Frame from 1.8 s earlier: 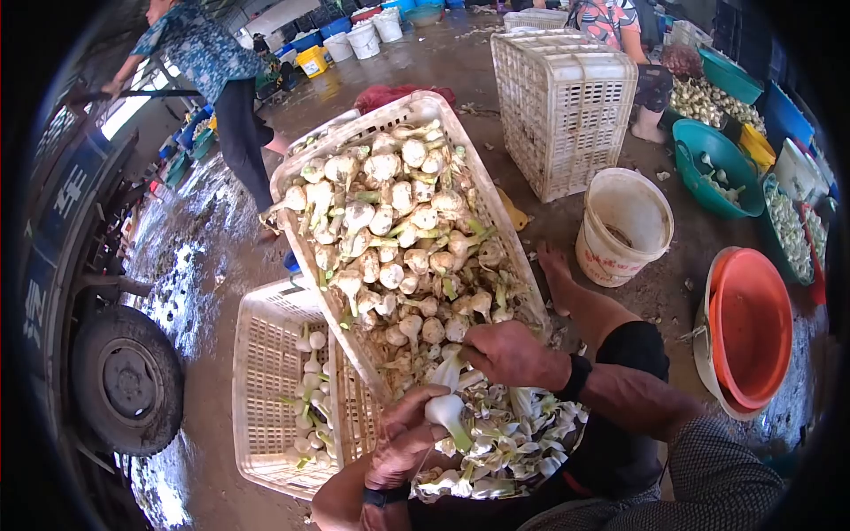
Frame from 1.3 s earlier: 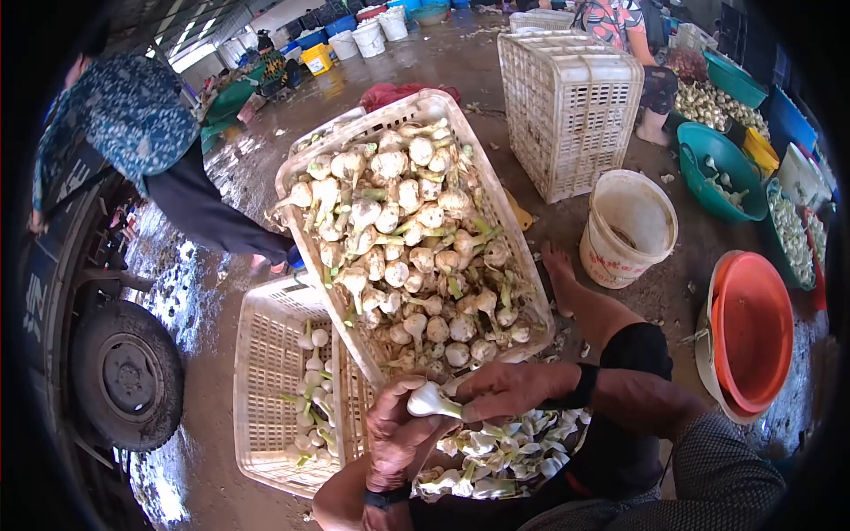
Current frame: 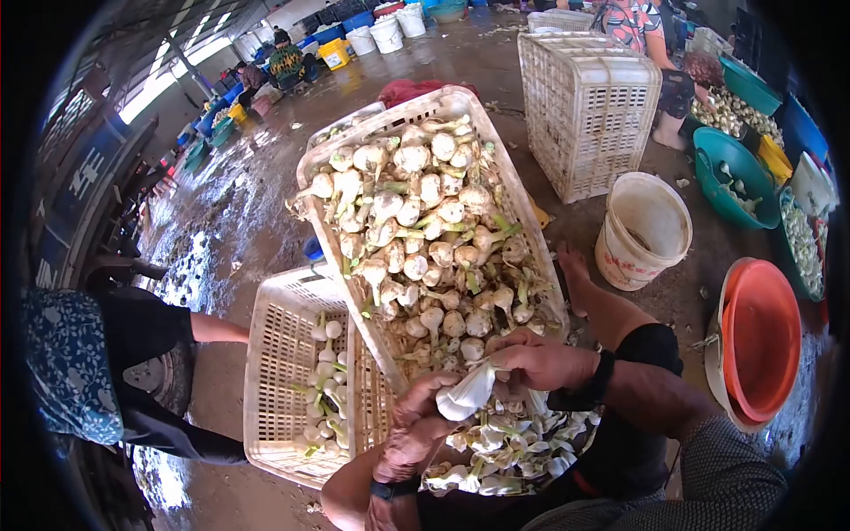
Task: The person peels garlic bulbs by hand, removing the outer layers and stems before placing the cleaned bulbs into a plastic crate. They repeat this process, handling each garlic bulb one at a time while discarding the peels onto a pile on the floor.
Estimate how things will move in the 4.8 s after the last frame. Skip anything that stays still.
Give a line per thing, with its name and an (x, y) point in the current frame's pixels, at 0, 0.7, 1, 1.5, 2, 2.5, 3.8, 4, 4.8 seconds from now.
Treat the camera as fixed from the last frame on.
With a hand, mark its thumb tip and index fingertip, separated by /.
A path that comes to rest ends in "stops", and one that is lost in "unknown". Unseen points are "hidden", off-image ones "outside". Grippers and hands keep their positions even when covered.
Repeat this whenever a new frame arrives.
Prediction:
garlic bulb with green stem: (456, 400) (457, 416) (331, 386) hidden hidden hidden hidden hidden hidden
garlic bulb with green stem: hidden hidden hidden hidden hidden hidden (450, 378) (452, 382) (409, 399)
small paring knife: hidden hidden hidden hidden (496, 318) hidden hidden hidden (466, 394)
left hand: (453, 428)/(455, 379) (464, 425)/(465, 391) (341, 405)/(323, 360) (304, 391)/(342, 363) (349, 387)/(384, 366) (409, 385)/(423, 368) (448, 399)/(435, 371) (451, 396)/(435, 366) (377, 409)/(393, 372)
right hand: (491, 363)/(492, 378) (503, 312)/(516, 311) (511, 430)/(508, 429) (487, 355)/(496, 349) (459, 341)/(444, 323) (459, 344)/(446, 331) (467, 376)/(477, 370) (471, 371)/(479, 370) (488, 405)/(495, 400)

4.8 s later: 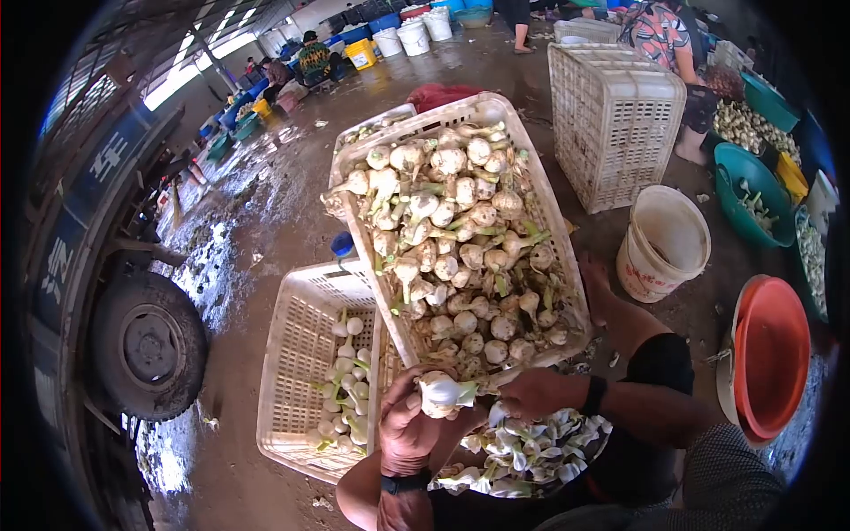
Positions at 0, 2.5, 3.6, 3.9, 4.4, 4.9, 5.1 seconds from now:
garlic bulb with green stem: (441, 394) hidden (472, 382) (487, 385) (487, 389) (502, 413) (476, 393)

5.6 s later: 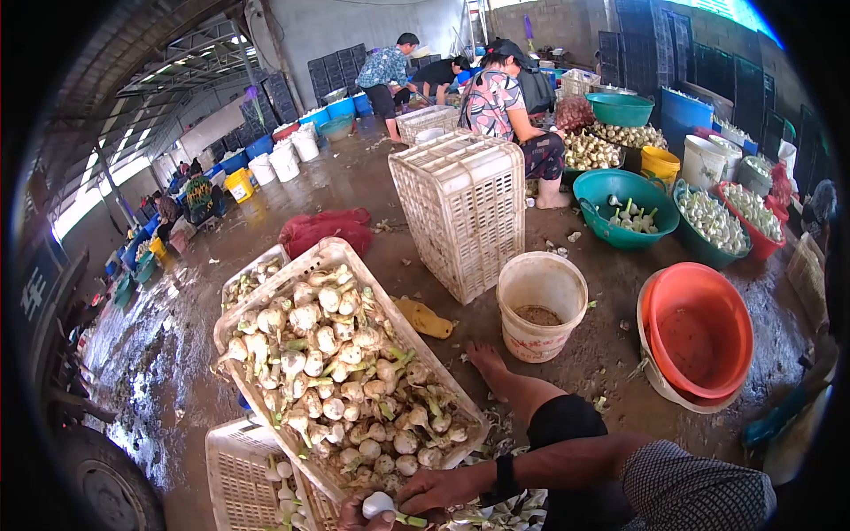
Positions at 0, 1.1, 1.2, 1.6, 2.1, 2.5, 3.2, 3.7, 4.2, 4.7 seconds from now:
garlic bulb with green stem: (380, 506) (366, 504) (370, 503) (376, 499) (375, 510) (247, 523) hidden hidden hidden hidden
garlic bulb with green stem: hidden (415, 460) (415, 460) (415, 460) (415, 460) (415, 460) (402, 469) (363, 505) (374, 499) (373, 498)
left hand: (375, 512)/(381, 505) (366, 512)/(358, 488) (374, 511)/(359, 488) (384, 511)/(365, 486) (358, 520)/(361, 490) outside/(248, 511) (298, 525)/(313, 503) (376, 511)/(379, 491) (402, 506)/(385, 494) (402, 506)/(382, 494)
right hand: (405, 509)/(403, 517) (398, 488)/(408, 503) (397, 502)/(409, 517) (403, 510)/(415, 522) (406, 445)/(410, 456) (454, 519)/(454, 515) (428, 465)/(427, 456) (403, 485)/(400, 480) (409, 491)/(417, 482) (405, 484)/(411, 480)

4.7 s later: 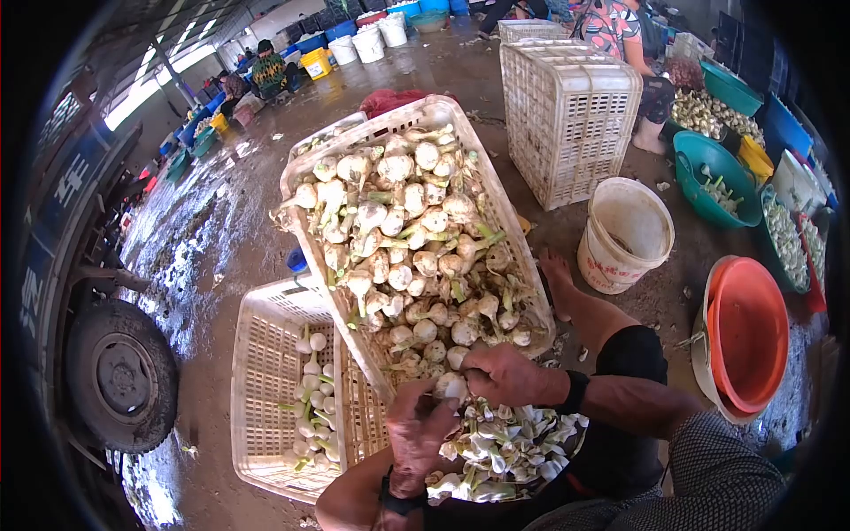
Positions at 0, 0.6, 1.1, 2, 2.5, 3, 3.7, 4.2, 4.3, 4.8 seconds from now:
garlic bulb with green stem: (450, 386) (456, 383) (432, 408) (466, 401) (464, 397) (472, 403) (469, 351) (458, 368) (456, 369) (469, 368)
left hand: (458, 404)/(440, 385) (457, 402)/(441, 387) (401, 422)/(405, 387) (436, 407)/(449, 386) (413, 415)/(435, 382) (422, 413)/(434, 385) (441, 401)/(454, 394) (470, 406)/(469, 404) (466, 406)/(464, 401) (485, 434)/(474, 418)
right hand: (469, 378)/(476, 375) (471, 378)/(476, 371) (491, 412)/(499, 406) (487, 407)/(481, 399) (484, 406)/(475, 414) (486, 391)/(464, 405) (470, 394)/(474, 386) (471, 401)/(473, 391) (469, 405)/(471, 393) (477, 366)/(486, 356)

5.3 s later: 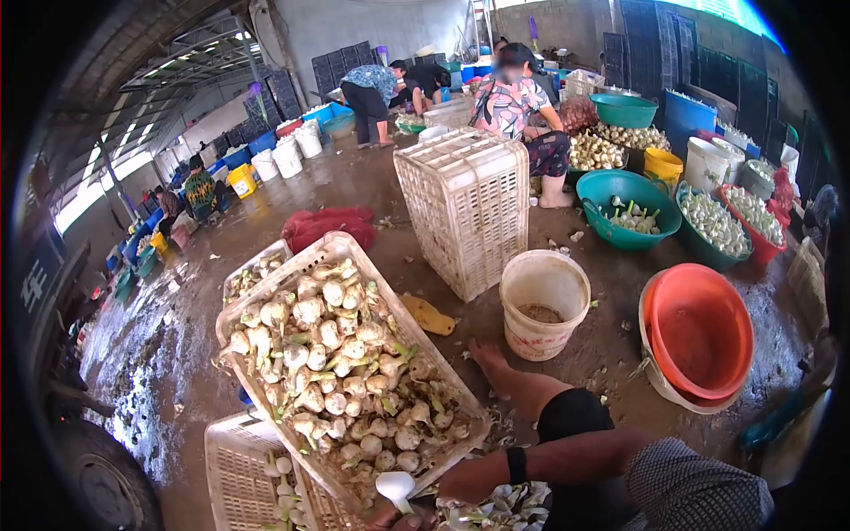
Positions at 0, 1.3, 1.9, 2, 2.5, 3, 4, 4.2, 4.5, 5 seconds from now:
garlic bulb with green stem: (396, 487) (413, 481) (415, 485) (413, 490) (392, 491) (399, 492) (279, 510) outside hidden hidden
left hand: (419, 517)/(422, 516) (418, 523)/(426, 507) (422, 508)/(403, 480) (427, 509)/(400, 479) (416, 501)/(382, 491) (424, 502)/(386, 491) outside/(284, 494) outside/(259, 504) outside/(296, 507) (293, 528)/(319, 499)
right hand: (447, 496)/(450, 489) (414, 454)/(405, 464) (406, 474)/(402, 472) (402, 478)/(406, 481) (414, 491)/(416, 483) (420, 483)/(423, 479) (447, 513)/(447, 507) (442, 502)/(445, 499) (410, 467)/(408, 462) (405, 461)/(402, 455)

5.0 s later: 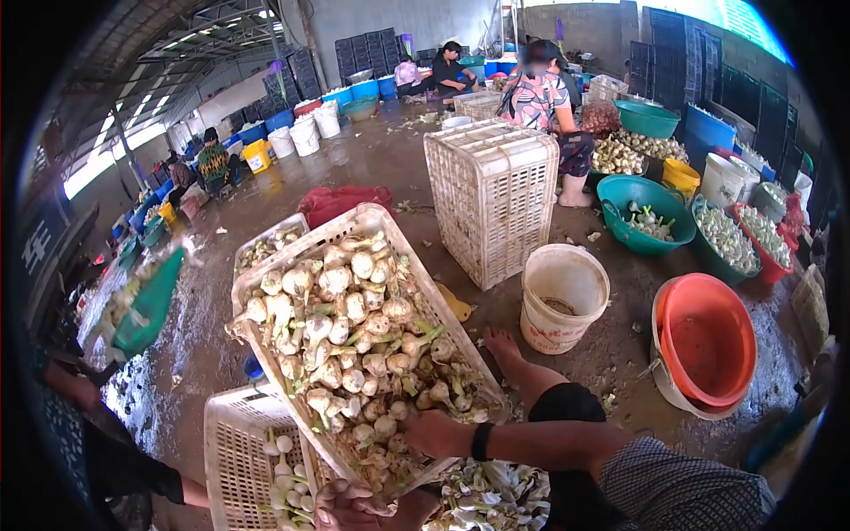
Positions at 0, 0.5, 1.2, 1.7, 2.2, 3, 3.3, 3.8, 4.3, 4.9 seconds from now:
garlic bulb with long green stem: hidden hidden (420, 472) (405, 472) (419, 476) (419, 476) (404, 485) (383, 495) (396, 486) (415, 481)
small paring knife: hidden hidden hidden hidden hidden hidden (435, 463) (419, 476) (427, 470) (445, 448)
left hand: (311, 513)/(338, 481) (356, 500)/(371, 474) (434, 486)/(422, 469) (425, 484)/(394, 461) (432, 492)/(413, 467) (437, 492)/(412, 468) (420, 504)/(388, 467) (362, 511)/(371, 466) (384, 500)/(386, 461) (414, 489)/(418, 464)
right hand: (421, 444)/(419, 438) (431, 443)/(432, 439) (418, 456)/(422, 464) (426, 464)/(427, 458) (437, 468)/(444, 464) (434, 463)/(439, 457) (444, 470)/(447, 464) (434, 472)/(442, 481) (446, 475)/(452, 487) (440, 459)/(444, 464)

